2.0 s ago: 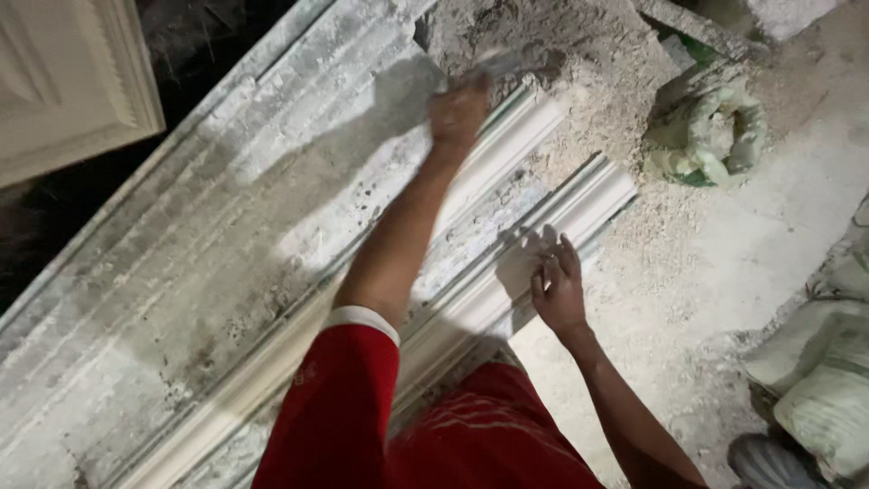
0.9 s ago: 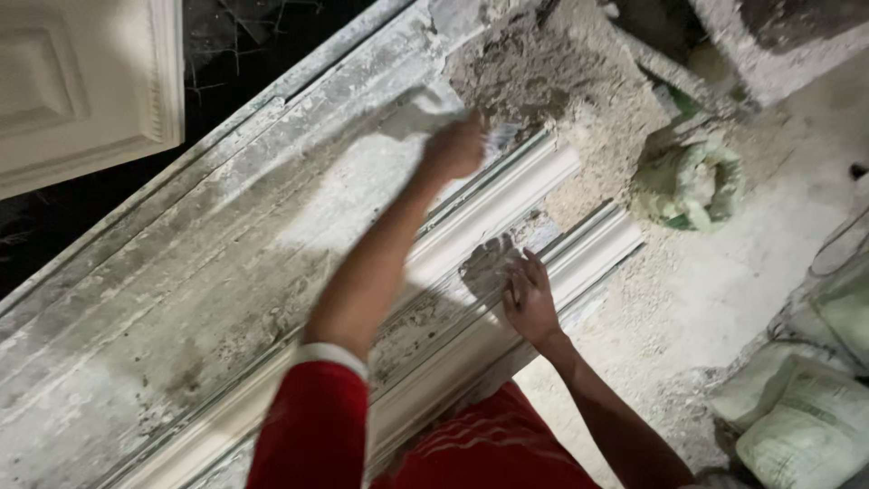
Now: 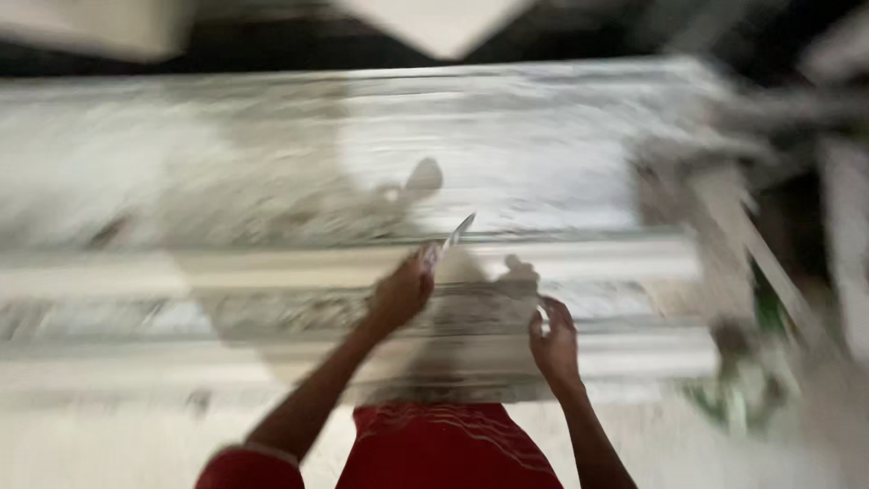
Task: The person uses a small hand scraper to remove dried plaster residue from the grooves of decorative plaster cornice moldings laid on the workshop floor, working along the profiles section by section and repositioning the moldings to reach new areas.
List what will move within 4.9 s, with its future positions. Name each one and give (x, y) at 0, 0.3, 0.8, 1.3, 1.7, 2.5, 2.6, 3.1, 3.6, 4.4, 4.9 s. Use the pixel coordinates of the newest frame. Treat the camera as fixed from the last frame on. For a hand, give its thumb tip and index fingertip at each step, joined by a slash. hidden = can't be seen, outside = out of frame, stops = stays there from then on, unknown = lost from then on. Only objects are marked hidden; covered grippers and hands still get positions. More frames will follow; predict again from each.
small metal hand scraper: (449, 240) (310, 356) outside outside outside outside outside outside outside outside outside
left hand: (431, 274)/(427, 248) (322, 395)/(300, 371) outside outside outside outside outside outside outside outside outside
right hand: (534, 316)/(539, 301) (401, 327)/(398, 311) (141, 467)/(128, 450) outside outside outside outside outside outside outside outside

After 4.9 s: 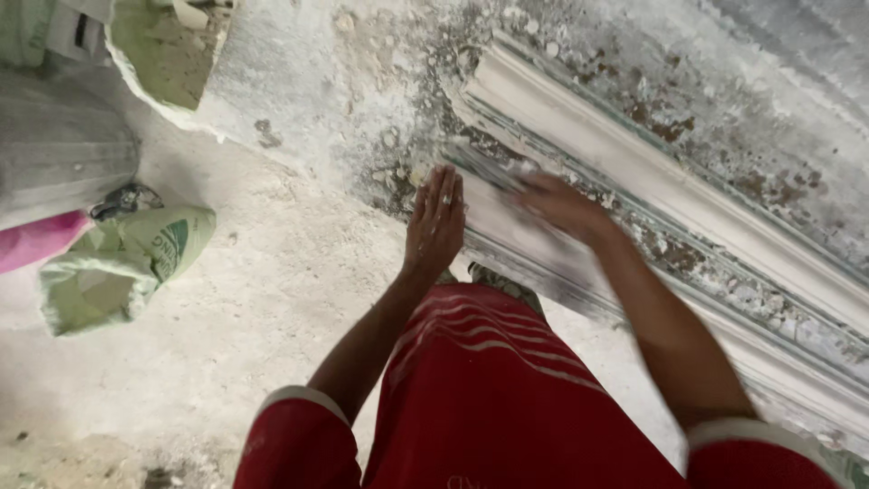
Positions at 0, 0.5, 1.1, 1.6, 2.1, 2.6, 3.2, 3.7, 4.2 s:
small metal hand scraper: (492, 168) (530, 190) (491, 150) (491, 155) (530, 192) (480, 184) (517, 207) (650, 278) (597, 236)
left hand: (459, 204)/(454, 177) (464, 202)/(457, 173) (467, 187)/(468, 159) (467, 159)/(482, 143) (513, 199)/(537, 185) (447, 173)/(479, 190) (498, 207)/(509, 214) (623, 280)/(631, 280) (574, 244)/(598, 224)
right hand: (510, 197)/(514, 177) (540, 207)/(544, 185) (497, 233)/(492, 202) (601, 338)/(601, 339) (596, 304)/(641, 323) (591, 300)/(644, 330) (591, 305)/(644, 336) (590, 305)/(645, 337) (587, 302)/(636, 331)

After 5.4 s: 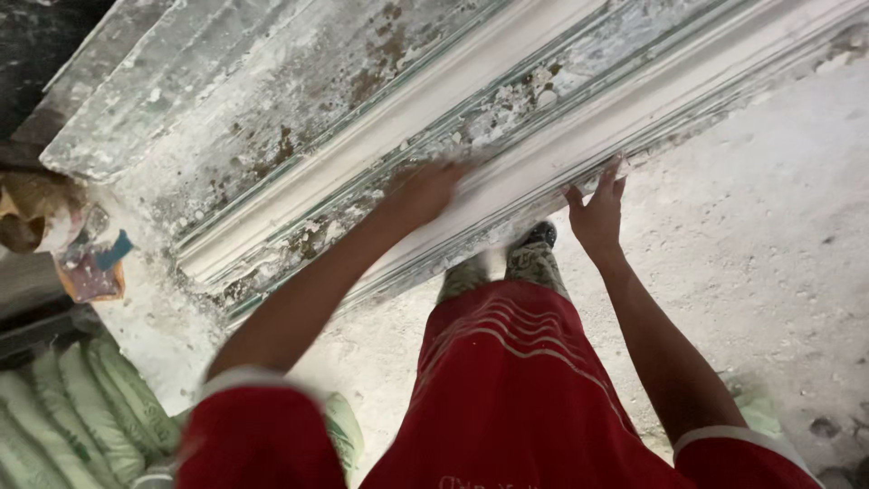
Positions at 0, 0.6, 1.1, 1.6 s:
small metal hand scraper: (475, 159) (600, 95) (418, 203) outside
left hand: (453, 188)/(477, 158) (573, 118)/(571, 115) (391, 227)/(407, 198) outside
right hand: (561, 182)/(623, 146) (570, 182)/(632, 144) (643, 166)/(707, 133) (718, 87)/(810, 36)

